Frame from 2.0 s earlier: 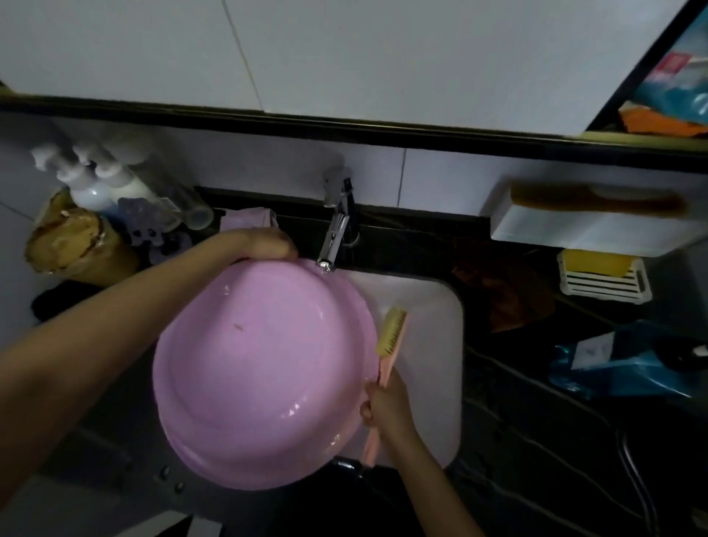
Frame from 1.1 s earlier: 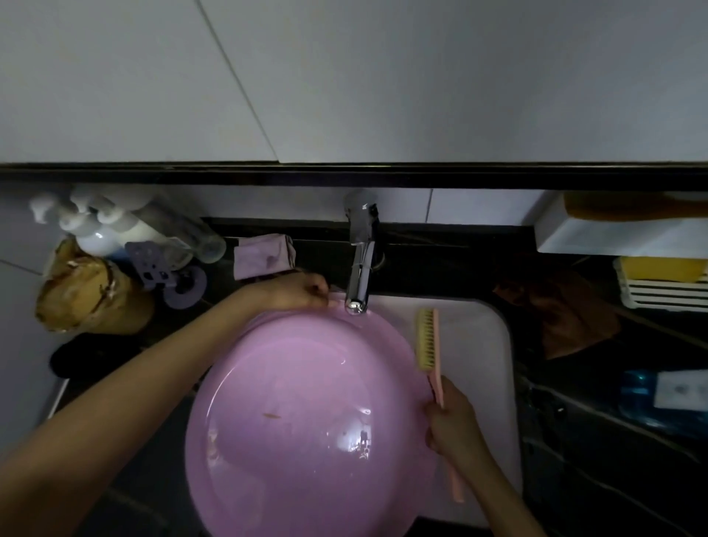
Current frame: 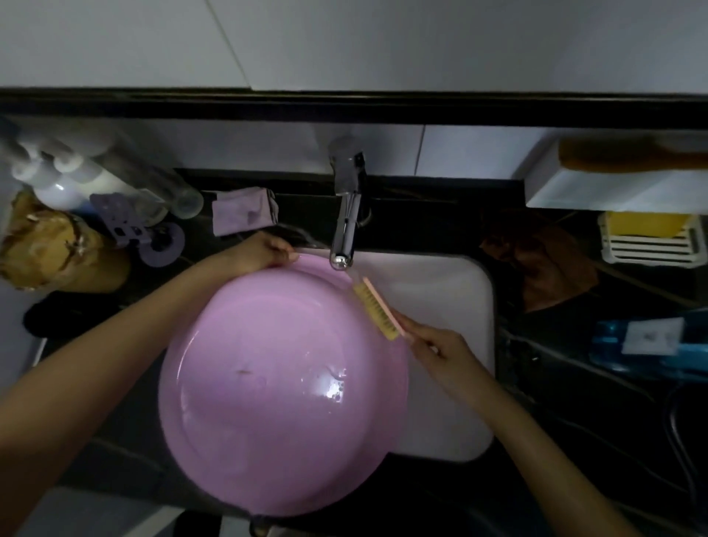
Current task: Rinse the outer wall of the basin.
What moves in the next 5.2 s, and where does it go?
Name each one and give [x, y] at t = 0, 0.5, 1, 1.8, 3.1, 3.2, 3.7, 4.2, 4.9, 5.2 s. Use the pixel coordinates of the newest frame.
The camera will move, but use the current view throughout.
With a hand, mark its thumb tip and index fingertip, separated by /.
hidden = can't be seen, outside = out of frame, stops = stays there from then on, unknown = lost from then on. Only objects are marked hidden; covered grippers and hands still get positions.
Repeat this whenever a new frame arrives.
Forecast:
pink plastic basin: [282, 384] [298, 361] [311, 367] [313, 393] [346, 376] [345, 377] [349, 375] [360, 380] [411, 386] [415, 385]
pink scrub brush with yellow bristles: [398, 330] [415, 329] [428, 327] [434, 351] [456, 345] [456, 345] [457, 347] [482, 355] [568, 427] [574, 433]
left hand: [295, 258]/[295, 262] [259, 255]/[262, 257] [246, 241]/[258, 262] [281, 285]/[283, 292] [321, 285]/[301, 279] [376, 302]/[355, 270] [322, 327]/[304, 296] [281, 333]/[276, 315] [333, 304]/[340, 283] [338, 286]/[345, 295]
right hand: [406, 337]/[389, 310] [412, 334]/[404, 304] [410, 333]/[407, 307] [434, 363]/[418, 351] [444, 354]/[459, 331] [441, 355]/[462, 330] [445, 358]/[472, 329] [468, 368]/[476, 361] [533, 452]/[566, 425] [533, 463]/[574, 439]

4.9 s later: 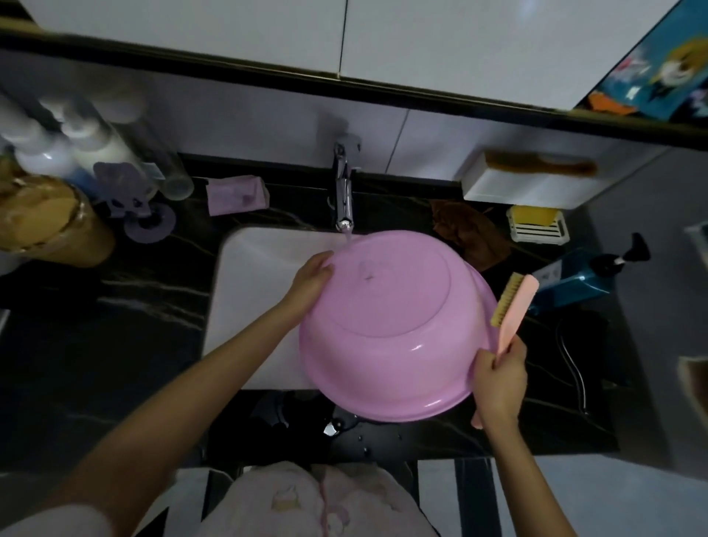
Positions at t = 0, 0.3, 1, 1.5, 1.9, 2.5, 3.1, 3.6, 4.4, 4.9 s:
pink plastic basin: [398, 324] [400, 324] [401, 325] [407, 324] [416, 326] [411, 325] [411, 324] [404, 323] [412, 327] [415, 327]
pink scrub brush with yellow bristles: [508, 331] [512, 333] [505, 344] [532, 332] [535, 357] [524, 365] [518, 371] [500, 352] [536, 362] [525, 378]
left hand: [330, 268]/[332, 253] [332, 254]/[333, 265] [342, 271]/[334, 251] [352, 271]/[346, 253] [347, 273]/[351, 280] [355, 255]/[369, 243] [337, 267]/[346, 273] [331, 286]/[323, 287] [351, 255]/[357, 261] [338, 277]/[345, 282]
right hand: [488, 352]/[505, 333] [489, 358]/[511, 340] [476, 364]/[495, 354] [505, 333]/[496, 336] [506, 362]/[497, 365] [498, 376]/[487, 373] [489, 382]/[483, 375] [476, 363]/[465, 377] [501, 365]/[489, 365] [496, 379]/[477, 384]

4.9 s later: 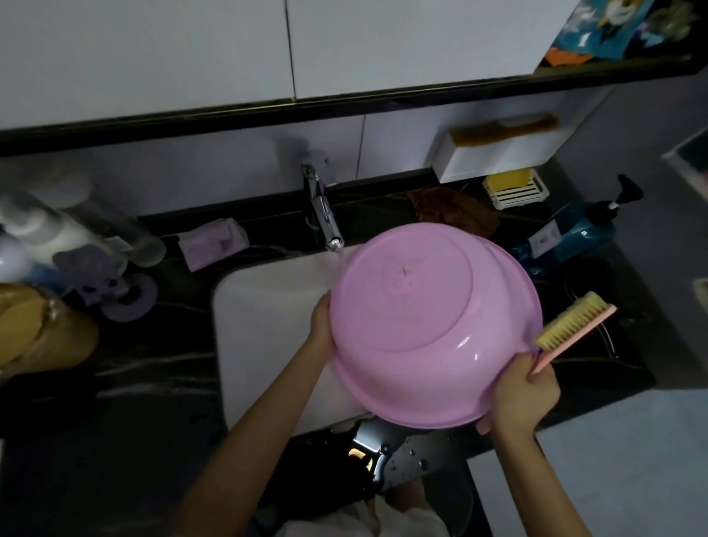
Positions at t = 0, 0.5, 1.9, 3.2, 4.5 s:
pink scrub brush with yellow bristles: [559, 345] [555, 347] [564, 326] [554, 375] [521, 362]
left hand: [340, 296]/[350, 299] [343, 300]/[348, 303] [354, 272]/[371, 282] [334, 303]/[344, 310] [350, 258]/[360, 249]
right hand: [529, 354]/[514, 365] [529, 357]/[511, 361] [539, 320]/[536, 327] [530, 372]/[523, 369] [504, 378]/[514, 376]

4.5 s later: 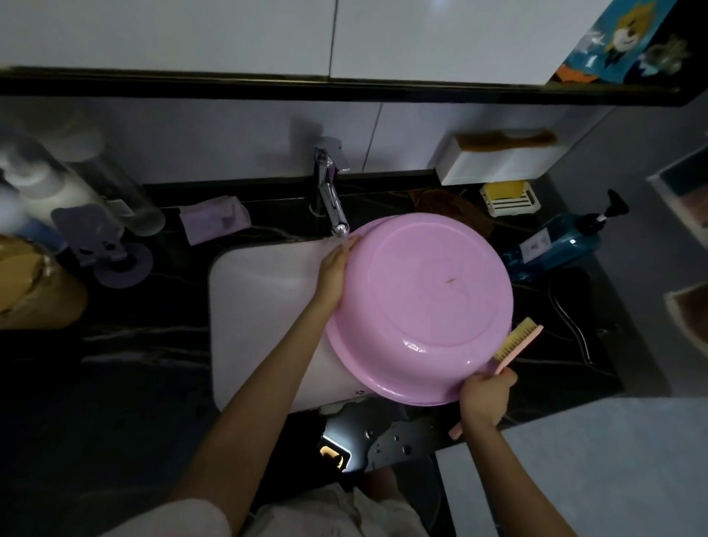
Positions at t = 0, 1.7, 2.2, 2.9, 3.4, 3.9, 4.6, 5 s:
pink plastic basin: [420, 309] hidden [450, 307] [436, 319] stops
pink scrub brush with yellow bristles: [506, 360] hidden hidden [545, 386] [547, 362] [537, 368] stops

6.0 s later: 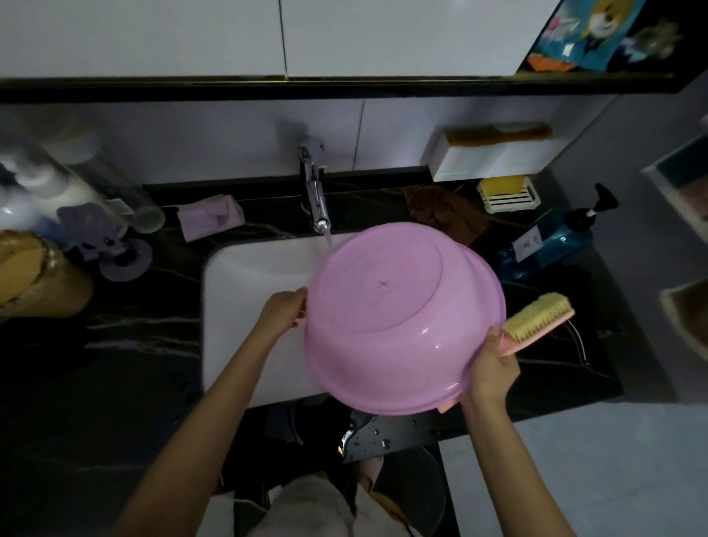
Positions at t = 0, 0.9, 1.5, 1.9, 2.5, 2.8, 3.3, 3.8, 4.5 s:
pink plastic basin: [404, 318] [278, 325] [319, 291] [322, 291] [247, 305] [216, 303] [222, 278] [192, 376] [297, 338]
pink scrub brush with yellow bristles: [520, 340] [383, 296] [448, 286] [457, 278] [340, 194] [339, 198] [411, 255] [392, 296] [481, 276]
left hand: [304, 287]/[311, 304] [161, 333]/[172, 322] [204, 336]/[220, 340] [233, 349]/[227, 340] [172, 364]/[141, 350] [123, 378]/[99, 365] [121, 397]/[114, 360] [86, 498]/[88, 494] [242, 404]/[239, 401]
right hand: [489, 328]/[484, 328] [373, 290]/[368, 309] [430, 281]/[418, 286] [438, 276]/[420, 286] [355, 194]/[319, 165] [351, 199]/[310, 184] [408, 267]/[399, 272] [408, 303]/[392, 279] [491, 304]/[483, 289]

